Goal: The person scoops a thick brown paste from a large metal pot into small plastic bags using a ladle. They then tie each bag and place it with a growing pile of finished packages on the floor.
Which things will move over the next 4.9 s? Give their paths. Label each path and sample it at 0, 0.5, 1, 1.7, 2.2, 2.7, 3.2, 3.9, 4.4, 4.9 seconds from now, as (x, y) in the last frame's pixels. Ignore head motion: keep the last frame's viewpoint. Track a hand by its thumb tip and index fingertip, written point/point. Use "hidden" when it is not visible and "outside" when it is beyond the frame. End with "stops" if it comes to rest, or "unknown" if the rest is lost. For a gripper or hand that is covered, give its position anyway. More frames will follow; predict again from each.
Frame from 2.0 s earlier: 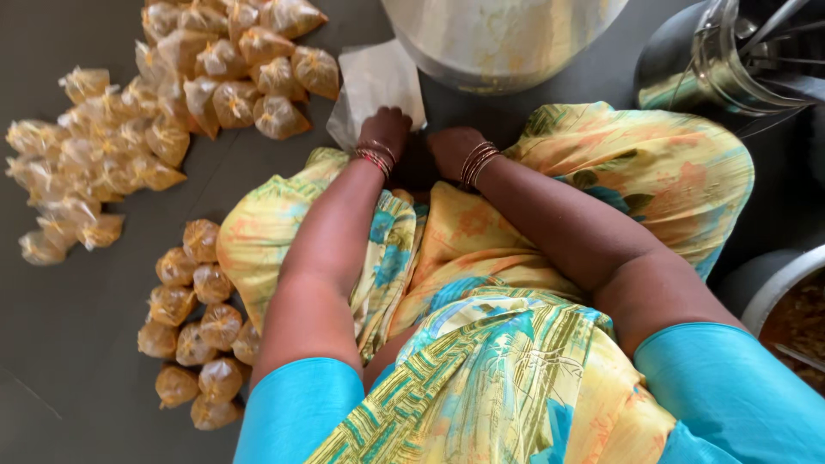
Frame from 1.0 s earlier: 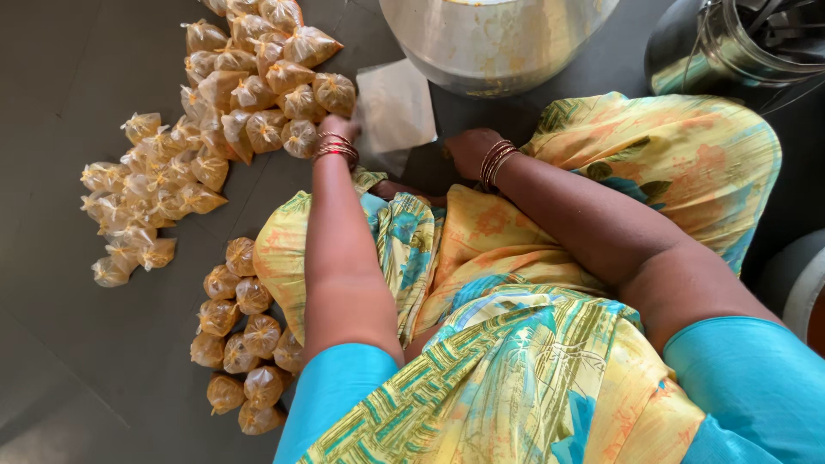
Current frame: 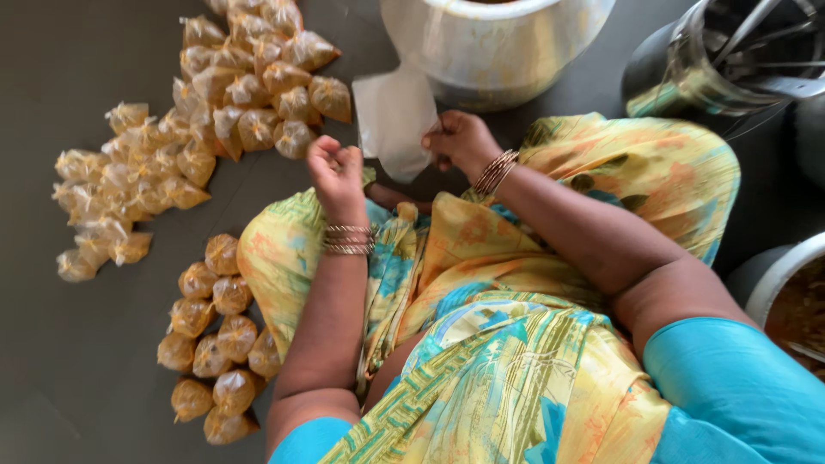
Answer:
small clear plastic bag: (405, 131) (421, 170) (398, 147) (414, 144) (403, 167) (413, 166) (388, 181) (389, 185) (406, 185) (390, 175)
left hand: (356, 147)/(335, 141) (409, 173)/(404, 174) (359, 161)/(363, 156) (351, 151)/(330, 150) (389, 171)/(384, 168) (395, 174)/(394, 165) (368, 182)/(363, 170) (368, 183)/(361, 172) (414, 209)/(407, 183) (375, 159)/(376, 159)
right hand: (424, 143)/(428, 139) (417, 146)/(428, 120) (449, 96)/(455, 90) (425, 140)/(435, 93) (410, 156)/(415, 118) (428, 157)/(426, 148) (415, 186)/(400, 182) (397, 216)/(401, 180) (422, 184)/(415, 144) (400, 210)/(400, 159)

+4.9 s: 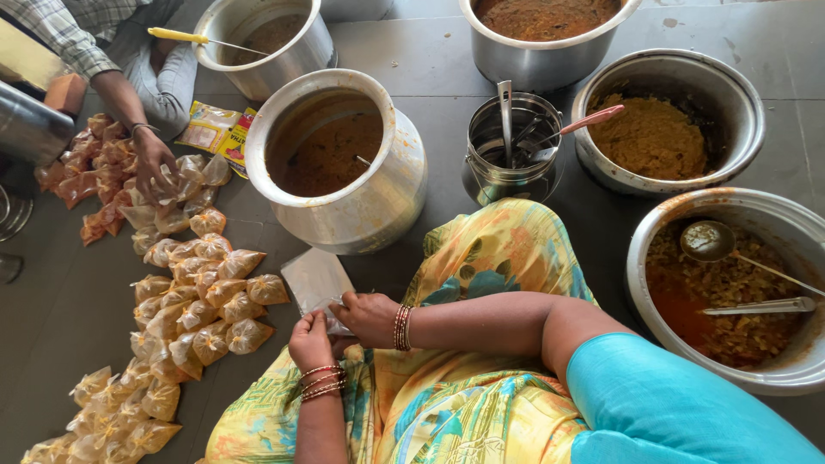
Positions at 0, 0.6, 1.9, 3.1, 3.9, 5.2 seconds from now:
left hand: (320, 312)/(323, 311) (344, 322)/(333, 316) (332, 333)/(326, 324) (331, 331)/(329, 316) (339, 336)/(339, 315) (302, 331)/(298, 324)
right hand: (351, 346)/(333, 305) (361, 312)/(346, 288) (361, 344)/(357, 319) (362, 332)/(352, 317) (364, 316)/(344, 297) (353, 313)/(336, 291)

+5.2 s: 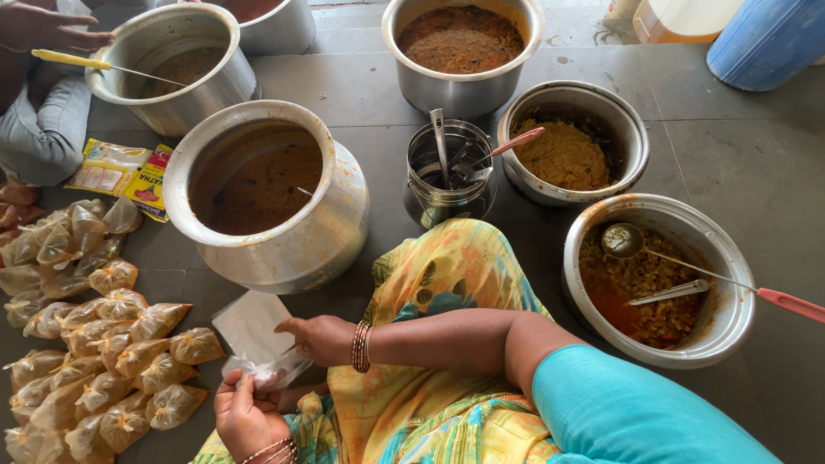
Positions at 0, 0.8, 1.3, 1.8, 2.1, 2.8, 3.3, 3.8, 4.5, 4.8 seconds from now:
small clear plastic bag: (271, 366) (283, 367) (280, 371) (283, 355) (292, 354) (297, 363) (278, 330) (326, 352) (305, 305) (282, 344)
left hand: (243, 379)/(237, 371) (255, 374)/(249, 362) (239, 377)/(231, 370) (273, 364)/(243, 356) (277, 363)/(246, 357) (286, 361)/(271, 349) (262, 355)/(251, 329) (329, 399)/(319, 371) (295, 322)/(274, 290) (290, 388)/(266, 370)
right hand: (302, 349)/(281, 328) (294, 330)/(283, 323) (298, 342)/(282, 340) (292, 338)/(285, 322) (300, 331)/(295, 313) (322, 379)/(296, 347) (307, 314)/(269, 312) (400, 329)/(373, 337) (339, 287)/(302, 280) (334, 334)/(312, 345)

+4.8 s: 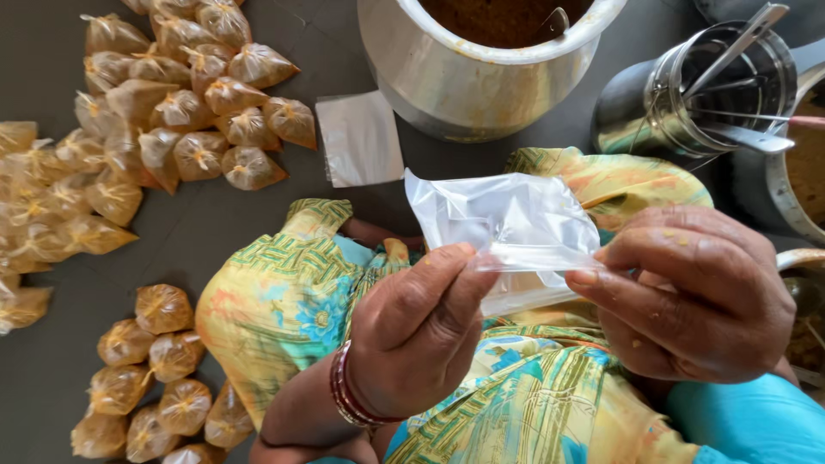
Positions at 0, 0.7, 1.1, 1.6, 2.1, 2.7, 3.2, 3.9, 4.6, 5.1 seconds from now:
small clear plastic bag: (505, 238) (443, 183) (432, 177) (436, 172) (440, 173) (400, 156) outside outside outside outside
long steel ladle: (557, 24) hidden hidden hidden hidden outside outside outside outside hidden
left hand: (470, 286)/(483, 262) (413, 197)/(420, 154) (405, 189)/(410, 151) (409, 186)/(412, 144) (412, 189)/(415, 146) (379, 163)/(379, 120) outside outside outside outside
right hand: (581, 269)/(571, 273) (512, 73)/(508, 65) (525, 41)/(523, 35) outside outside (484, 19)/(490, 15) outside outside outside unknown

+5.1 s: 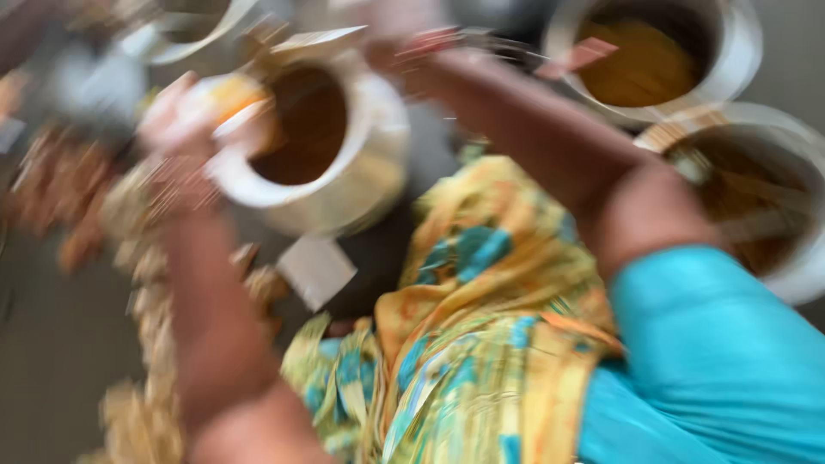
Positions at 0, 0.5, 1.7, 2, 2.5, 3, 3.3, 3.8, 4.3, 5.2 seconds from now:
small clear plastic bag: (236, 113) (200, 168) (247, 92) (241, 87) (216, 106) (218, 120) (246, 106) (254, 98) (232, 128) (258, 219)
long steel ladle: hidden hidden (266, 34) (254, 19) (272, 46) (282, 61) (274, 1) (250, 13) (277, 44) (307, 79)
left hand: (199, 114)/(196, 102) (182, 163)/(154, 123) (216, 60)/(190, 36) (205, 55)/(183, 32) (187, 84)/(153, 53) (194, 99)/(161, 70) (220, 86)/(188, 61) (227, 76)/(194, 52) (216, 128)/(177, 95) (246, 230)/(211, 195)

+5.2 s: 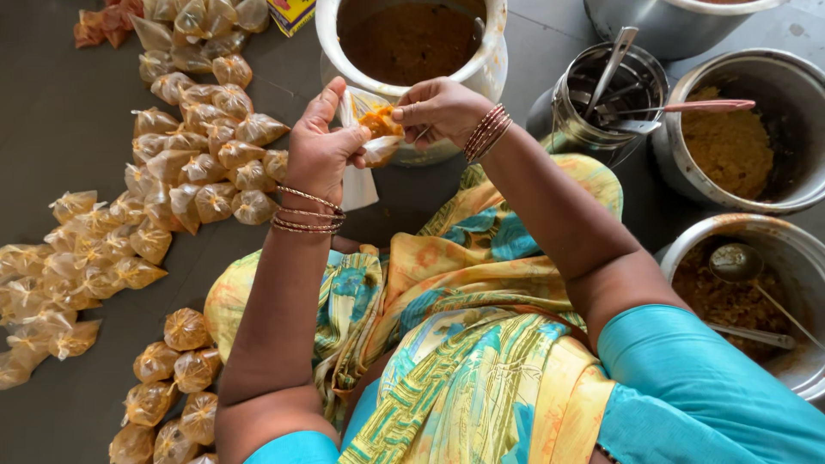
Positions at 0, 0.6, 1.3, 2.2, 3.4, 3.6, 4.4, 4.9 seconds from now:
small clear plastic bag: (370, 129) (394, 206) (389, 214) (388, 217) (397, 201) stops
left hand: (363, 131)/(342, 83) (379, 212)/(372, 178) (372, 216)/(363, 193) (365, 207)/(363, 209) (366, 187)/(361, 186) (364, 191)/(359, 189) (364, 192)/(361, 189) (358, 181)/(358, 183)
right hand: (393, 113)/(394, 119) (410, 196)/(412, 190) (409, 202)/(407, 197) (409, 199)/(409, 195) (434, 158)/(435, 154) (411, 186)/(421, 174) (414, 190)/(416, 178) (419, 175)/(411, 168)

